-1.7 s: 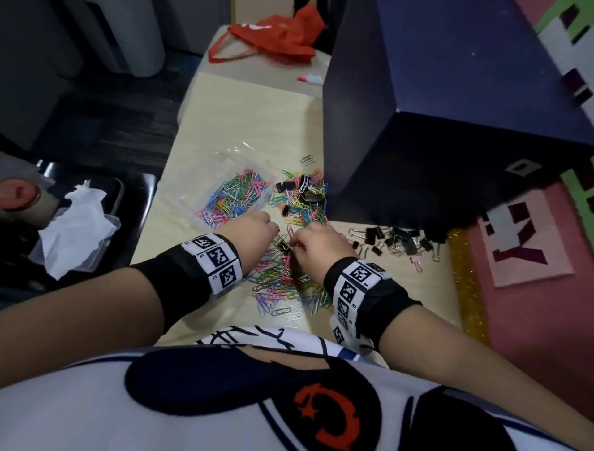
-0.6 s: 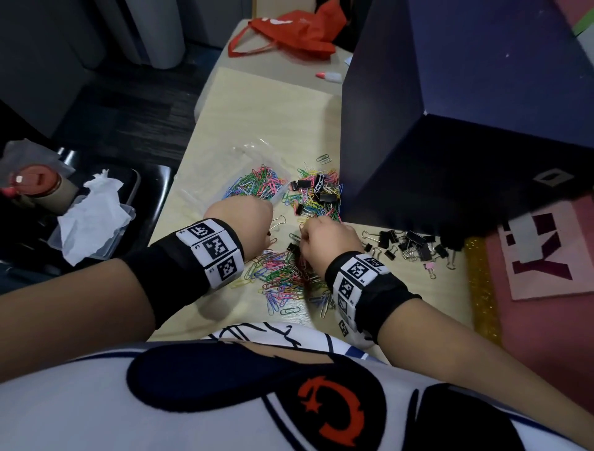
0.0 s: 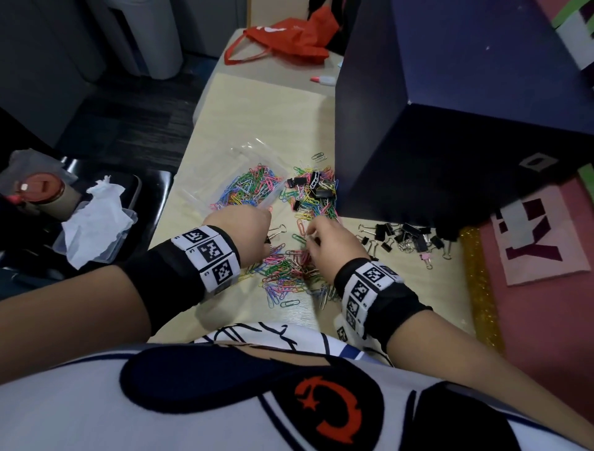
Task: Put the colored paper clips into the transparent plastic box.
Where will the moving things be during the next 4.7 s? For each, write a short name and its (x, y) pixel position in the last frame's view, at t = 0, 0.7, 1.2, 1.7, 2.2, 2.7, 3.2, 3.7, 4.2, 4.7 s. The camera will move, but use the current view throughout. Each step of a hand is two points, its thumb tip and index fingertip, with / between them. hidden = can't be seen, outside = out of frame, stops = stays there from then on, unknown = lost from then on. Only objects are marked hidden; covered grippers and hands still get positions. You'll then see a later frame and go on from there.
bunch of colored paper clips: (286, 271) (286, 271) (286, 271) (303, 269) (296, 268) (285, 269) (277, 281) (299, 251) (297, 268) (285, 259)
black binder clip: (313, 238) (392, 244) hidden hidden hidden hidden hidden hidden hidden hidden
black binder clip: (269, 238) (373, 260) stops
left hand: (269, 240)/(257, 227) (369, 223)/(368, 192) (285, 238)/(282, 218) (277, 247)/(275, 231) (280, 254)/(276, 246) (241, 223)/(244, 201) (223, 223)/(229, 206) (227, 225)/(228, 210) (233, 282)/(235, 263) (254, 223)/(261, 202)
right hand: (311, 238)/(309, 234) (402, 235)/(403, 228) (358, 256)/(346, 233) (348, 260)/(344, 239) (329, 270)/(323, 248) (320, 254)/(303, 230) (276, 254)/(262, 236) (263, 270)/(252, 259) (307, 284)/(341, 254) (280, 275)/(305, 226)

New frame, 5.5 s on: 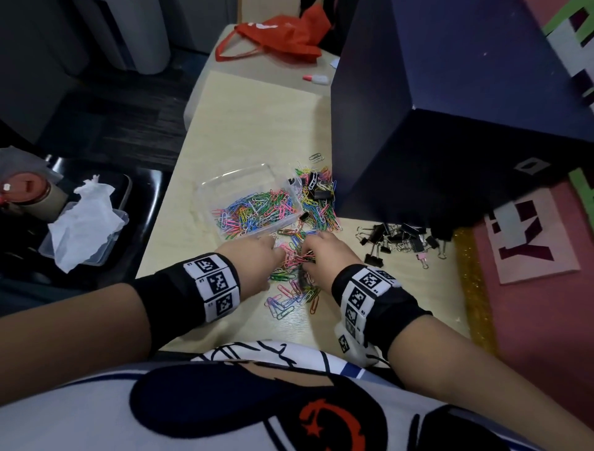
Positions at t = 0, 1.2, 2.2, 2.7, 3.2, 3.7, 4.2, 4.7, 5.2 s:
bunch of colored paper clips: (292, 265) (286, 266) (290, 267) (279, 263) (283, 244) (284, 253) (295, 267) (289, 273) (287, 262)
left hand: (267, 282)/(273, 255) (261, 228)/(274, 208) (264, 277)/(266, 253) (253, 269)/(259, 260) (268, 225)/(266, 222) (250, 235)/(249, 237) (252, 261)/(265, 246) (251, 265)/(266, 253) (259, 258)/(263, 248)
right hand: (305, 264)/(302, 253) (296, 207)/(295, 214) (298, 290)/(310, 252) (284, 279)/(285, 254) (301, 228)/(294, 221) (299, 237)/(300, 224) (325, 247)/(333, 237) (289, 297)/(303, 251) (306, 256)/(301, 245)

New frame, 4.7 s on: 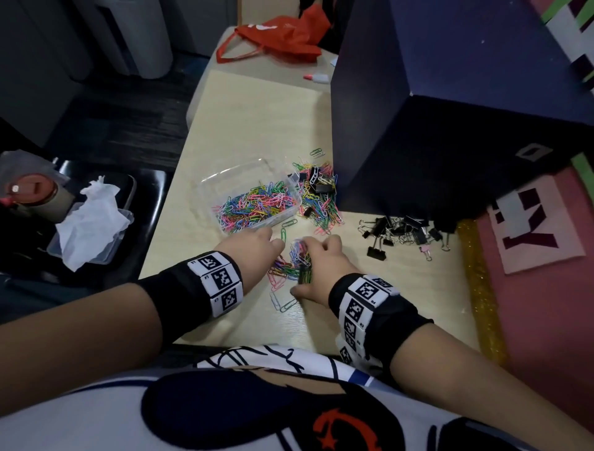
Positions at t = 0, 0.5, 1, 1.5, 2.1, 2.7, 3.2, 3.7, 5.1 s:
bunch of colored paper clips: (291, 266) (290, 255) (272, 202) (277, 269) (285, 276) (293, 244) (294, 271) (281, 265) (291, 256)
left hand: (254, 259)/(269, 247) (262, 251)/(266, 242) (247, 207)/(254, 188) (253, 284)/(257, 252) (273, 279)/(282, 257) (272, 239)/(275, 238) (249, 214)/(257, 199) (271, 259)/(268, 252) (247, 263)/(254, 250)
right hand: (292, 290)/(306, 244) (308, 249)/(304, 239) (285, 206)/(287, 192) (287, 279)/(285, 255) (300, 286)/(298, 260) (314, 235)/(308, 230) (311, 222)/(311, 203) (274, 294)/(293, 253) (299, 285)/(306, 248)

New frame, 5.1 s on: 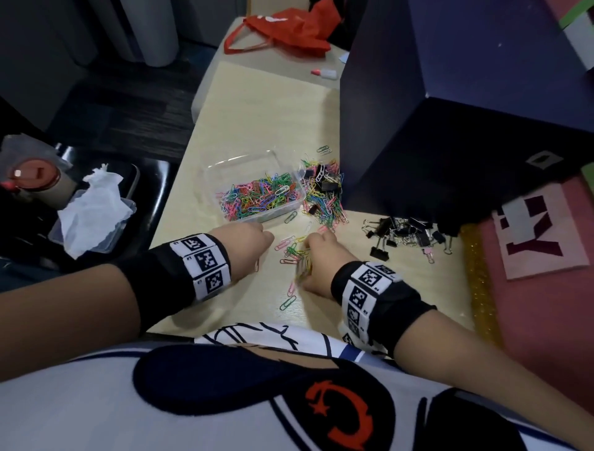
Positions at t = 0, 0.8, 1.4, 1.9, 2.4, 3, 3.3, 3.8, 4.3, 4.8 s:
bunch of colored paper clips: (295, 253) (297, 262) (272, 188) (260, 194) stops
left hand: (250, 258)/(258, 246) (249, 248)/(254, 248) (254, 183)/(253, 179) (284, 251)/(287, 242) (263, 245)/(268, 243) (259, 193)/(263, 188) (275, 238)/(282, 230) (278, 255)/(285, 243) (237, 222)/(243, 218) (285, 260)/(294, 248)
right hand: (302, 283)/(309, 246) (306, 257)/(294, 254) (295, 180)/(287, 176) (317, 259)/(300, 243) (320, 266)/(309, 253) (282, 192)/(283, 172) (309, 263)/(325, 253) (321, 269)/(309, 260) (291, 202)/(290, 198) (325, 251)/(322, 240)

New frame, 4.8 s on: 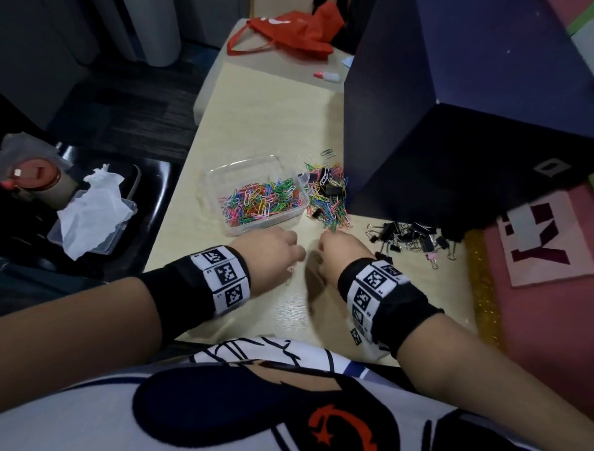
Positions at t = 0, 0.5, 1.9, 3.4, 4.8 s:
small heap of colored paper clips: (328, 195) (328, 195) (312, 238) (311, 248) (309, 255)
left hand: (289, 265)/(297, 253) (282, 266)/(283, 261) (288, 246)/(302, 236) (275, 239)/(277, 235) (301, 220)/(297, 195)
right hand: (328, 255)/(325, 244) (328, 262)/(330, 266) (325, 250)/(309, 228) (351, 258)/(328, 233) (387, 222)/(389, 223)

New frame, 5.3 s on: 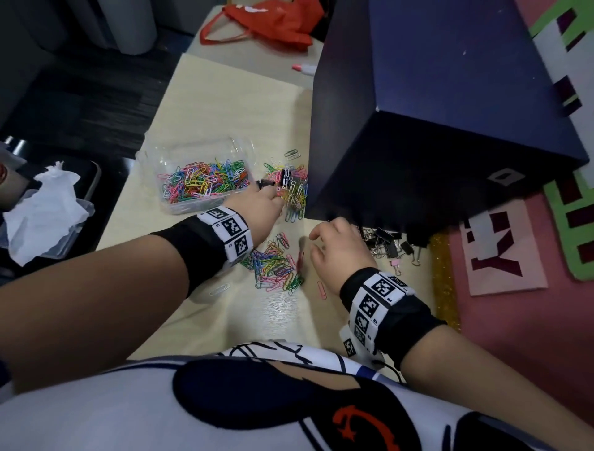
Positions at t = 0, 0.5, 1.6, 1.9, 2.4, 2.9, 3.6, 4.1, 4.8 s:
black binder clip: (265, 184) (257, 244) (232, 230) (260, 229) (339, 234) hidden hidden hidden hidden
black binder clip: (286, 178) (286, 178) (286, 178) (286, 178) (286, 178) (286, 178) (277, 206) (284, 213) (328, 232)
black binder clip: hidden (264, 196) (264, 196) hidden hidden hidden (239, 220) (245, 226) hidden
left hand: (263, 214)/(276, 202) (255, 244)/(252, 227) (232, 233)/(252, 225) (254, 229)/(266, 209) (252, 216)/(276, 191) (246, 219)/(256, 204) (246, 224)/(248, 208) (252, 231)/(252, 219) (287, 230)/(284, 221)
right hand: (313, 241)/(313, 233) (287, 227)/(281, 211) (271, 225)/(268, 216) (266, 236)/(262, 230) (336, 237)/(342, 221) (277, 214)/(273, 201) (282, 207)/(273, 195) (291, 222)/(282, 194) (326, 224)/(322, 223)

